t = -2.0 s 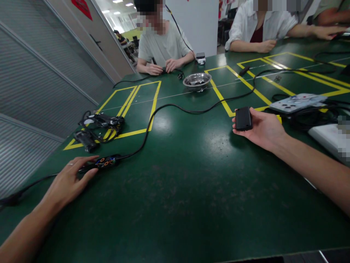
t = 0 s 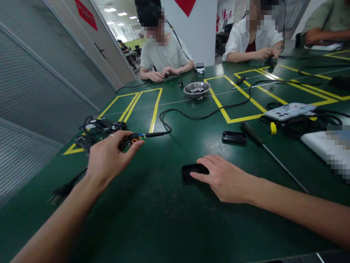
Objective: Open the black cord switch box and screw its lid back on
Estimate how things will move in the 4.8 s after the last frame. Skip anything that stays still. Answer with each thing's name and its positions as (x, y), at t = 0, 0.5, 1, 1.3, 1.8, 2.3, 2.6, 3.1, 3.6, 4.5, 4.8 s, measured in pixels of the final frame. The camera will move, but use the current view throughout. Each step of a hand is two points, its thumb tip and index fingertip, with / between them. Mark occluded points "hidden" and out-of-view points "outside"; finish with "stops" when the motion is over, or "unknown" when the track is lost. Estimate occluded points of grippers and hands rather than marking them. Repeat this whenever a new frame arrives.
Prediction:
black power cord with circuit board: (130, 140) (170, 156) (175, 158) (195, 167) (202, 170) stops
left hand: (141, 141)/(133, 134) (178, 159)/(170, 151) (183, 162)/(175, 153) (203, 175)/(194, 160) (200, 184)/(200, 163) (199, 181)/(200, 164) (199, 181)/(200, 165) (197, 183)/(199, 163) (182, 175)/(188, 173) stops

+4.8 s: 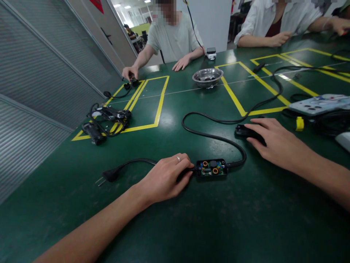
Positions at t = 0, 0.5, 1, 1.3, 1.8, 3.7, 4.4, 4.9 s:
black switch box lid: (249, 133) (248, 137) (263, 122) (256, 130) (233, 156) (216, 165) stops
long screwdriver with dark green handle: (285, 142) (285, 142) hidden hidden hidden hidden (310, 107) (302, 115)
left hand: (189, 174)/(193, 169) (189, 173)/(194, 168) (190, 173)/(194, 168) (190, 173)/(194, 168) (190, 173)/(194, 169) (202, 180)/(217, 170) (201, 179)/(217, 170) (205, 181)/(218, 170)
right hand: (248, 141)/(243, 127) (249, 145)/(246, 131) (258, 131)/(267, 109) (254, 139)/(265, 112) (238, 169)/(229, 138) unknown

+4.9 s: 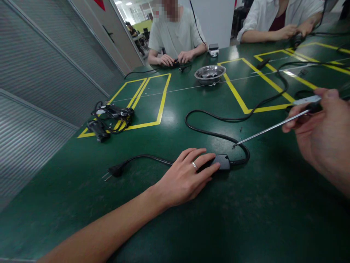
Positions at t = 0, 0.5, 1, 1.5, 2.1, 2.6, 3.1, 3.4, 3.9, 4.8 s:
long screwdriver with dark green handle: (307, 111) (298, 117) (295, 119) (292, 120) (297, 120) (299, 119) (302, 121) (306, 124) (302, 121) (302, 121)
left hand: (207, 177)/(220, 166) (215, 177)/(230, 167) (214, 176)/(229, 166) (215, 176)/(229, 166) (211, 175)/(220, 164) stops
right hand: (326, 92)/(317, 89) (312, 97)/(301, 98) (310, 101)/(298, 99) (301, 103)/(296, 100) (301, 103)/(304, 105) (319, 104)/(306, 101) (328, 105)/(310, 96) (316, 99)/(312, 108) (316, 100)/(306, 112) (340, 96)/(312, 105)

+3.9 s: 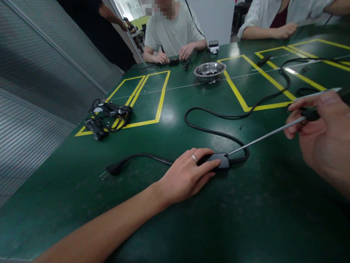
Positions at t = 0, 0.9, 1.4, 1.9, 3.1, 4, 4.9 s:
long screwdriver with dark green handle: (305, 118) (304, 118) (297, 118) (322, 105) (262, 127) (259, 128) (266, 125)
left hand: (211, 174)/(220, 162) (211, 174)/(220, 162) (211, 174)/(220, 162) (211, 174)/(220, 162) (203, 174)/(208, 154) (202, 172)/(208, 156) (199, 169)/(203, 164)
right hand: (319, 96)/(309, 109) (345, 92)/(315, 102) (327, 93)/(311, 101) outside/(345, 85) (283, 111)/(265, 116) (281, 112)/(263, 117) (283, 110)/(270, 112)

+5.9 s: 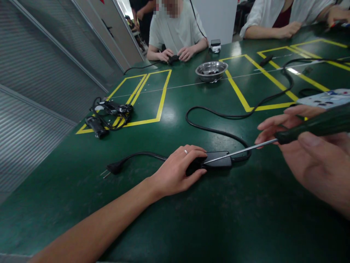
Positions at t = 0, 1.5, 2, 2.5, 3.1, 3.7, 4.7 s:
black switch box lid: (217, 159) (217, 159) (217, 159) (217, 159) (218, 160) (135, 153) (105, 152)
black switch box base: (217, 168) (217, 168) (217, 168) (217, 168) (220, 169) (138, 160) (107, 158)
black power cord with circuit board: (217, 162) (217, 162) (217, 162) (217, 162) (219, 163) (136, 156) (104, 155)
long screwdriver with dark green handle: (276, 140) hidden (275, 137) (273, 133) (285, 144) stops
left hand: (204, 172)/(209, 158) (209, 175)/(208, 154) (209, 174)/(209, 155) (210, 174)/(209, 155) (217, 176)/(216, 153) (139, 163)/(141, 145) (113, 152)/(115, 147)

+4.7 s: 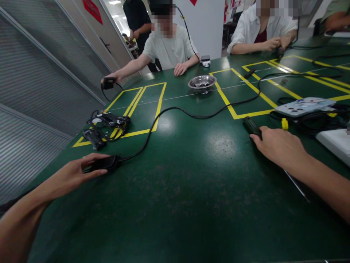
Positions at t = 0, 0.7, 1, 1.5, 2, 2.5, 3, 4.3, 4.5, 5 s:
black switch box lid: (104, 163) (117, 151) (195, 166) (226, 142) (232, 122) (227, 132) stops
black switch box base: (106, 169) (109, 168) (111, 168) (111, 168) (111, 168) (111, 168) (105, 164) (205, 172) stops
black power cord with circuit board: (104, 165) (110, 163) (110, 163) (110, 163) (109, 166) (82, 151) (95, 138) (192, 153) (195, 160) (200, 169)
left hand: (112, 163)/(114, 157) (127, 154)/(124, 144) (196, 175)/(196, 156) (172, 173)/(175, 151) (107, 170)/(111, 160) (90, 153)/(88, 148) (102, 139)/(96, 132) (196, 164)/(188, 152) (198, 172)/(192, 156) (202, 184)/(200, 163)
right hand: (251, 135)/(260, 139) (238, 134)/(241, 121) (205, 173)/(198, 155) (231, 126)/(219, 130) (234, 109)/(225, 116) (196, 152)/(191, 142) (111, 171)/(112, 168) (226, 168)/(222, 153) (224, 168)/(215, 157) (225, 170)/(217, 165)

